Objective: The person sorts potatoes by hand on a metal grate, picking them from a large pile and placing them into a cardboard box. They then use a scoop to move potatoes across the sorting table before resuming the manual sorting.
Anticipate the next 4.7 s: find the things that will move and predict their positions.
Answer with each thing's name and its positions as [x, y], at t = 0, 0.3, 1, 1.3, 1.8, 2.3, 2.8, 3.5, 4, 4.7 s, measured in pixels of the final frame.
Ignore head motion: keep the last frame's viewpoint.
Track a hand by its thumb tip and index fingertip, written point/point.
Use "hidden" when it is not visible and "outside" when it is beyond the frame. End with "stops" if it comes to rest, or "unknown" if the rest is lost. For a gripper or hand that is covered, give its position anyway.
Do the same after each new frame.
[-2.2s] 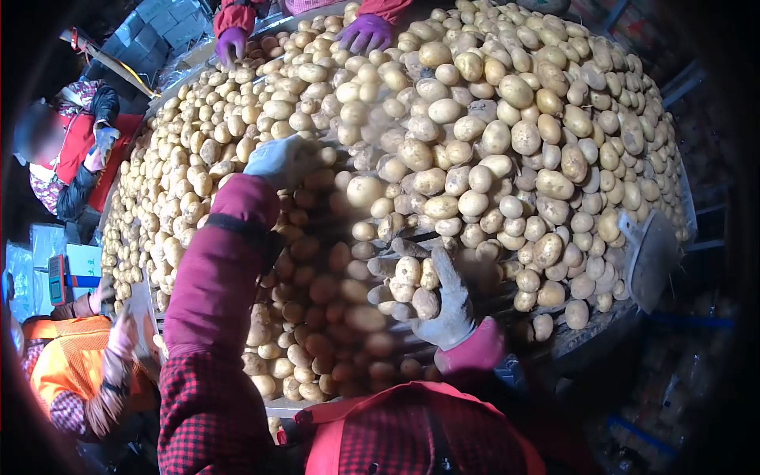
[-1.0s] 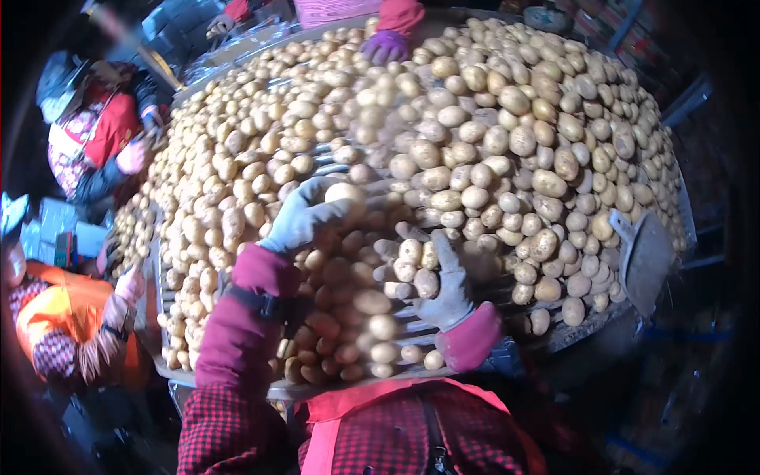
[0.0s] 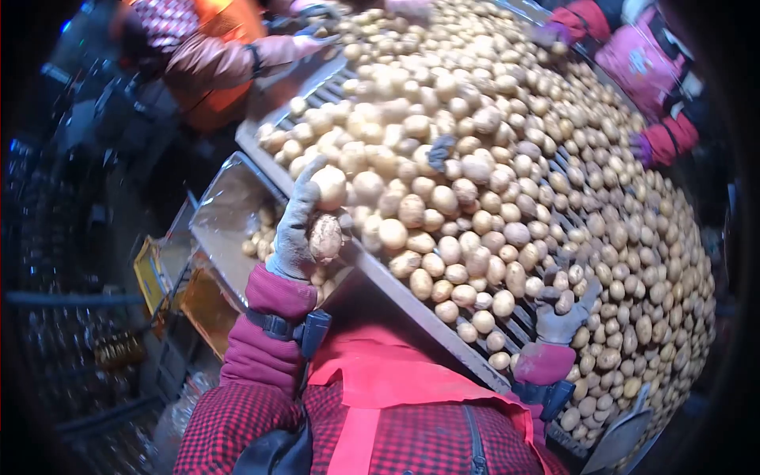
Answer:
handful of small potatoes: [560, 287] [550, 275] [488, 249] [500, 258] [546, 309] [548, 307] [533, 307] [536, 300] [557, 294] [553, 294]
pair of large potatoes: [327, 209] [258, 244] [219, 323] hidden hidden hidden hidden hidden hidden hidden
left hand: [309, 184]/[322, 162] [217, 232]/[240, 215] [202, 319]/[196, 320] [202, 289]/[187, 284] [393, 220]/[414, 185] [449, 162]/[451, 152] [395, 179]/[399, 171] [472, 227]/[505, 199] [498, 161]/[519, 140] [472, 89]/[487, 67]
right hand: [556, 293]/[589, 271] [544, 278]/[573, 250] [486, 256]/[506, 208] [538, 233]/[510, 207] [571, 310]/[565, 284] [583, 304]/[563, 279] [523, 309]/[547, 283] [568, 293]/[547, 268] [578, 284]/[565, 263] [578, 288]/[558, 264]

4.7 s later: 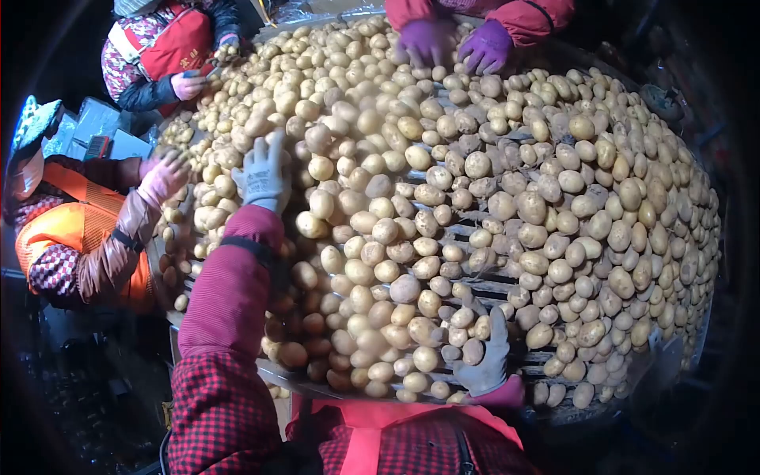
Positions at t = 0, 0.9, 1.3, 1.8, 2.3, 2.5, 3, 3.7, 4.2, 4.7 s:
handful of small potatoes: [467, 335] [461, 337] [456, 339] [454, 336] [452, 338] [449, 341] [443, 344] [441, 359] [444, 353] [445, 348]
large oval blemished potato: hidden hidden hidden hidden hidden [215, 273] [216, 337] [386, 362] [358, 382] [234, 394]
left hand: [286, 164]/[283, 131] [268, 245]/[260, 209] [314, 349]/[298, 313] [231, 213]/[209, 185] [231, 242]/[222, 223] [227, 273]/[211, 247] [190, 332]/[216, 314] [393, 368]/[398, 337] [362, 385]/[377, 353] [214, 389]/[223, 370]
right hand: [496, 311]/[461, 297] [471, 328]/[460, 301] [462, 330]/[460, 300] [465, 326]/[459, 299] [471, 323]/[458, 301] [471, 327]/[456, 304] [463, 331]/[436, 315] [463, 332]/[432, 329] [472, 328]/[439, 308] [471, 324]/[438, 306]

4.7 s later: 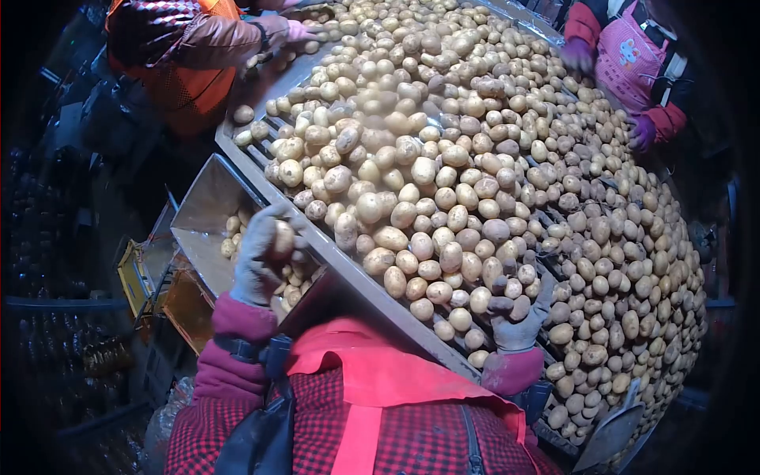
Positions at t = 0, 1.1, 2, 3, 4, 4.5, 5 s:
handful of small potatoes: [514, 292] [564, 303] [580, 309] [569, 295] [556, 301] [535, 292] [536, 295]
left hand: [263, 219]/[282, 207] [459, 217]/[493, 196] [456, 171]/[463, 161] [524, 254]/[535, 253] [598, 254]/[609, 243] [613, 242]/[630, 238] [570, 175]/[592, 167]
right hand: [547, 278]/[526, 252] [586, 307]/[583, 281] [597, 309]/[601, 289] [595, 301]/[586, 273] [585, 300]/[570, 271] [512, 317]/[567, 297] [514, 311]/[563, 292]

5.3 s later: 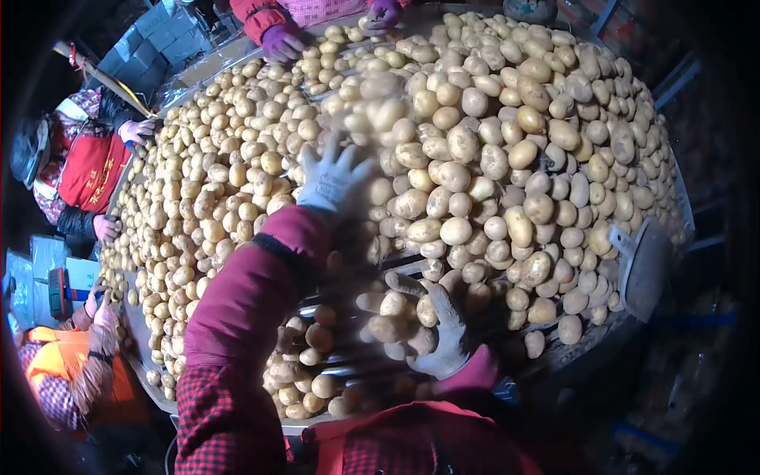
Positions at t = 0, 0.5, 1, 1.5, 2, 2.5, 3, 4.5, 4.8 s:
brown scuffed potato: [384, 328] [391, 319] [394, 314] [388, 319] [384, 319] [379, 323] [378, 332] [391, 328] [391, 328]
left hand: [358, 189]/[371, 162] [315, 148]/[310, 132] [265, 227]/[261, 208] [289, 219]/[290, 210] [317, 183]/[313, 174] [293, 257]/[287, 245] [377, 297]/[385, 266] [312, 301]/[314, 280] [254, 301]/[244, 284]
right hand: [404, 329]/[415, 284] [423, 309]/[416, 279] [441, 284]/[407, 272] [441, 278]/[396, 273] [439, 275]/[391, 271] [393, 314]/[386, 276] [391, 318]/[379, 288] [438, 279]/[398, 280] [434, 278]/[395, 275]

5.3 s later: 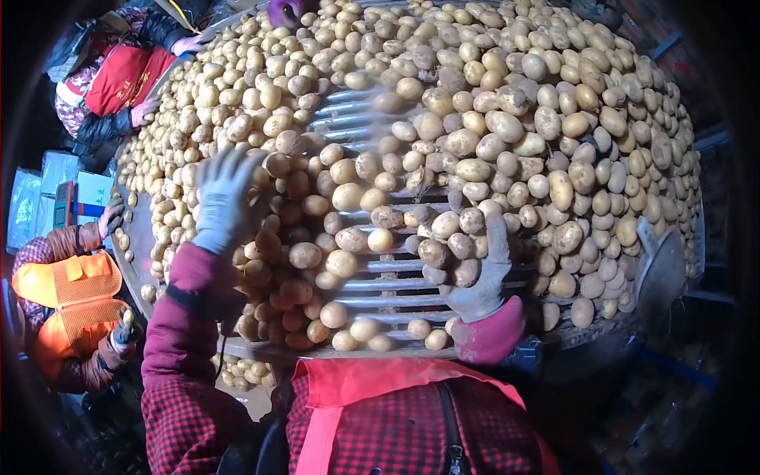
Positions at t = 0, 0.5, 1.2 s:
left hand: [263, 188]/[261, 150] [390, 288]/[396, 233] [317, 202]/[337, 174]

